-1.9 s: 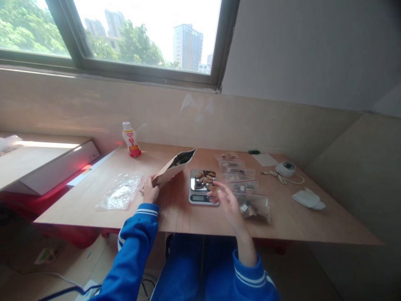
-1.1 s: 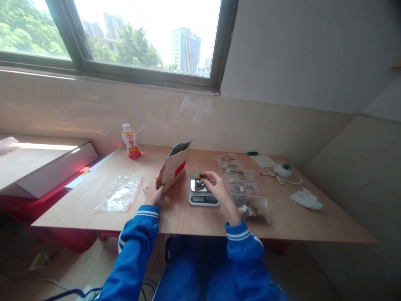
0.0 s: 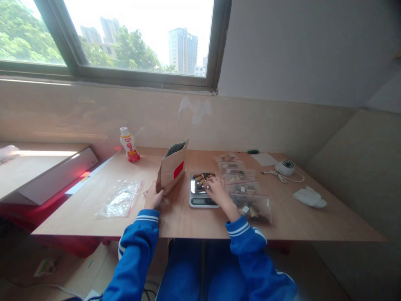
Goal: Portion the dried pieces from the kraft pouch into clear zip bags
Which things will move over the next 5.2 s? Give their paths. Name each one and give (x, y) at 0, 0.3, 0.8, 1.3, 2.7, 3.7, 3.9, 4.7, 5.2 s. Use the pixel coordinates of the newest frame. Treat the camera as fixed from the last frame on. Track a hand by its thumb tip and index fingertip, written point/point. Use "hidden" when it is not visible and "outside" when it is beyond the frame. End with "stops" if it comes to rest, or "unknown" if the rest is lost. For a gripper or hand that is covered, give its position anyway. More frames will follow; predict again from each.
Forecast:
kraft paper pouch: (172, 169) (173, 167) (174, 168) (158, 164) (160, 161) (166, 156) (180, 160) (183, 164) (183, 164)
clear zip bag: (120, 199) (120, 199) (120, 199) (120, 199) (120, 199) (120, 199) (120, 199) (120, 198) (179, 185)
left hand: (163, 189)/(162, 182) (163, 189)/(162, 183) (163, 187)/(160, 180) (157, 182)/(150, 180) (156, 180)/(152, 175) (156, 171)/(157, 163) (165, 171)/(167, 165) (138, 193)/(133, 187) (171, 201)/(172, 197)
right hand: (206, 188)/(204, 188) (207, 186)/(205, 187) (217, 192)/(212, 192) (225, 205)/(220, 204) (228, 208)/(223, 209) (228, 208)/(223, 208) (228, 208)/(223, 208) (229, 208)/(224, 208) (194, 209)/(190, 203)

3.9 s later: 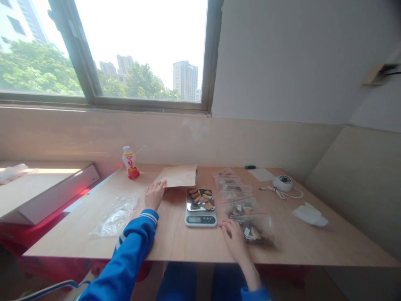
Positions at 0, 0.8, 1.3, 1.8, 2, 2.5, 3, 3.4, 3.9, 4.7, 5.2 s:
kraft paper pouch: (177, 176) (179, 180) (179, 180) (179, 180) (179, 180) (156, 177) (150, 188) stops
clear zip bag: (115, 217) (117, 215) (174, 201) (218, 216) (239, 212) (244, 213) (212, 212) (202, 221) (182, 200) stops
left hand: (163, 188)/(165, 181) (135, 210)/(131, 204) (166, 218)/(167, 214) (185, 213)/(189, 206) (177, 194)/(181, 182) (146, 189)/(155, 184) (185, 211)/(190, 198) (198, 217)/(203, 212) (171, 199)/(171, 202) (169, 197)/(172, 200) (171, 197)/(174, 199)
right hand: (225, 227)/(220, 227) (226, 227)/(220, 226) (187, 226)/(184, 221) (233, 211)/(230, 222) (250, 211)/(245, 222) (253, 211)/(248, 222) (219, 211)/(215, 219) (202, 217)/(198, 216) (206, 197)/(204, 192) (206, 201)/(203, 200) (208, 190)/(206, 192)

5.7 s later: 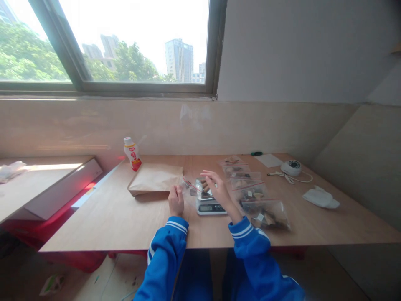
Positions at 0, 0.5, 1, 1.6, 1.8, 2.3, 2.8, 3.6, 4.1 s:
clear zip bag: (190, 188) (189, 188) (191, 189) (190, 190) (190, 189) (190, 189) (189, 189) (188, 188) (178, 187)
bunch of brown dried pieces: (204, 186) (209, 184) (206, 185) (203, 187) (198, 187) (192, 187) (192, 185) (188, 186) (178, 186)
right hand: (207, 178)/(201, 177) (208, 195)/(202, 188) (213, 182)/(208, 183) (206, 183)/(203, 175) (200, 190)/(199, 178) (202, 183)/(200, 185) (200, 165)/(195, 171) (203, 178)/(196, 173) (215, 181)/(212, 182)

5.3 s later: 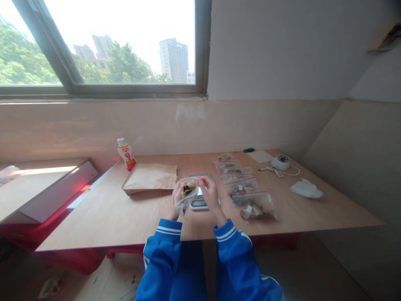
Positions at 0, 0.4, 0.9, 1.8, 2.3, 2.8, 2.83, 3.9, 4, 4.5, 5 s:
clear zip bag: (187, 191) (208, 198) (202, 202) (208, 210) (211, 204) (210, 209) (210, 209) (206, 208) (204, 208) (206, 210) (207, 211)
bunch of brown dried pieces: (189, 190) (208, 196) (202, 206) (208, 216) (211, 209) (210, 214) (210, 215) (207, 211) (205, 213) (207, 214) (208, 216)
left hand: (186, 184)/(188, 184) (197, 213)/(198, 192) (182, 199)/(188, 199) (189, 202)/(192, 200) (196, 191)/(198, 190) (196, 199)/(195, 197) (196, 199)/(195, 197) (187, 199)/(190, 203) (185, 199)/(188, 203) (193, 202)/(193, 201) (193, 202)/(193, 201)
right hand: (199, 179)/(196, 181) (220, 187)/(216, 188) (225, 189)/(220, 190) (235, 194)/(230, 194) (234, 194)/(230, 195) (231, 196)/(229, 195) (231, 196)/(229, 194) (225, 195)/(221, 194) (222, 196)/(218, 196) (223, 197)/(220, 197) (225, 198)/(222, 198)

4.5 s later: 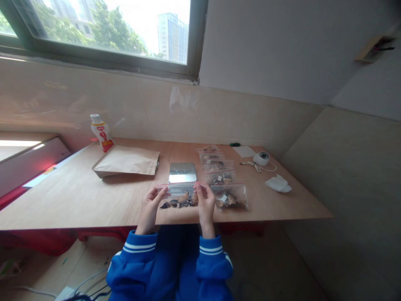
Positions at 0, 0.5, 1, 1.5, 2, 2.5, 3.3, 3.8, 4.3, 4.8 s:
left hand: (166, 188)/(168, 187) (166, 188)/(167, 187) (164, 188)/(166, 188) (170, 190)/(170, 187) (169, 191)/(169, 190) (167, 189)/(167, 189) (172, 191)/(173, 188) (171, 190)/(171, 188) (175, 194)/(175, 186) (174, 193)/(175, 192)
right hand: (198, 185)/(196, 185) (199, 186)/(197, 186) (198, 187)/(196, 186) (193, 187)/(190, 187) (193, 187)/(192, 186) (193, 188)/(192, 188) (190, 189)/(186, 189) (189, 188)/(187, 188) (185, 192)/(184, 188) (184, 193)/(183, 195)

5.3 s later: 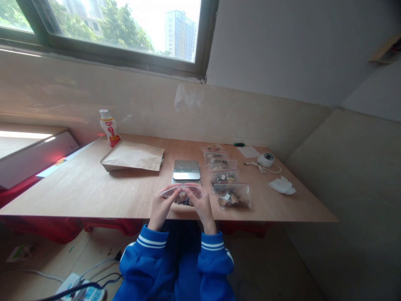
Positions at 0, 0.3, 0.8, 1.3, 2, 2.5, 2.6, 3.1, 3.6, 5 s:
kraft paper pouch: (134, 157) (134, 157) (134, 157) (134, 157) (134, 157) (134, 157) (134, 157) (135, 151) (166, 152) (168, 156)
clear zip bag: (183, 195) (181, 196) (180, 195) (182, 196) (234, 198) (232, 200) (232, 200) (230, 198) (230, 199) (175, 183)
bunch of brown dried pieces: (183, 198) (181, 199) (180, 199) (182, 199) (234, 204) (230, 207) (230, 207) (230, 205) (230, 206) hidden
left hand: (181, 190)/(182, 186) (180, 190)/(181, 188) (179, 189)/(180, 187) (181, 190)/(182, 187) (153, 182)/(160, 181) (151, 182)/(149, 174) (149, 179)/(149, 169) (142, 163)/(148, 157) (155, 156)/(152, 152) (187, 186)/(189, 191)
right hand: (186, 189)/(186, 186) (184, 188)/(183, 189) (182, 189)/(182, 186) (184, 188)/(183, 188) (242, 185)/(242, 182) (244, 192)/(247, 186) (242, 191)/(243, 185) (241, 188)/(238, 186) (242, 189)/(239, 187) (189, 187)/(186, 188)

